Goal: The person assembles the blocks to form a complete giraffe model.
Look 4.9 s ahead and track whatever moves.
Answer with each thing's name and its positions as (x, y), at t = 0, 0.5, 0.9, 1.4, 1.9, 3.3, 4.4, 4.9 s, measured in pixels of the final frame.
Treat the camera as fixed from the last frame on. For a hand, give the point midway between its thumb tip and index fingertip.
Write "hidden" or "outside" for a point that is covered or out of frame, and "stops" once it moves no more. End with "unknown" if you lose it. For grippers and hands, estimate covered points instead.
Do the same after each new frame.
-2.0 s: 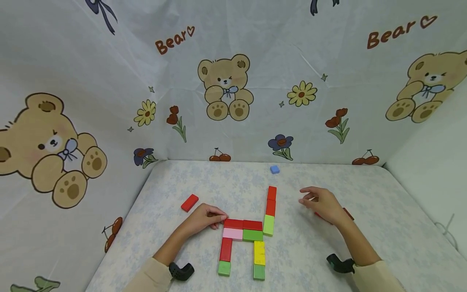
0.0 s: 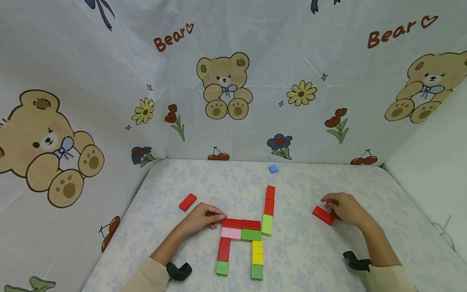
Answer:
red rectangular block: (323, 215) (323, 216) (323, 215) (320, 214) (316, 215) (281, 177) (277, 180) (273, 180)
right hand: (329, 206) (330, 209) (331, 213) (324, 213) (323, 218) (286, 179) (284, 179) (279, 178)

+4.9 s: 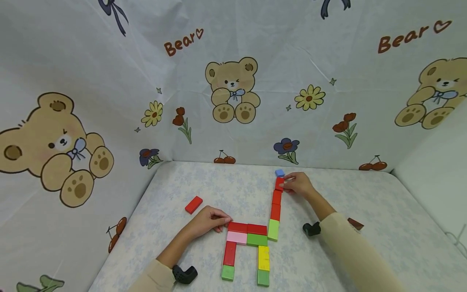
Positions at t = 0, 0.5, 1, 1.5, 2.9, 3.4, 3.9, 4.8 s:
right hand: (285, 183) (285, 182) (289, 173) (286, 172) (286, 175) (286, 173) (300, 175) (353, 224)

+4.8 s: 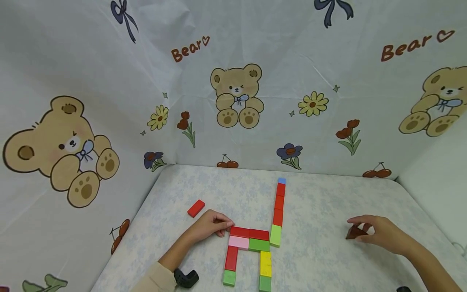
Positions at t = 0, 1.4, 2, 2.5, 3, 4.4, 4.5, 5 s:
brown trapezoid block: (355, 233) (322, 205) (308, 192) (300, 185) (295, 183) stops
right hand: (356, 232) (328, 207) (312, 194) (305, 187) (300, 185) (298, 180) (300, 178) (298, 193)

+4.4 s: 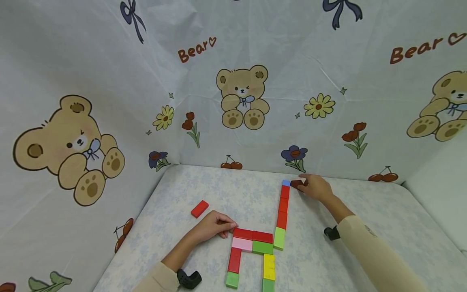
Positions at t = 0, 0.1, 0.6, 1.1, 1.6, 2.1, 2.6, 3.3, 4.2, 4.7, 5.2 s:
red rectangular block: (200, 208) (200, 208) (200, 208) (200, 208) (200, 208) (200, 208) (200, 208) (201, 207) (214, 220) (220, 225) (224, 230)
left hand: (239, 228) (239, 228) (239, 228) (239, 228) (239, 228) (238, 227) (219, 206) (205, 207) (218, 222) (225, 227) (229, 234)
right hand: (303, 183) (305, 181) (303, 196) (290, 228) (281, 243) stops

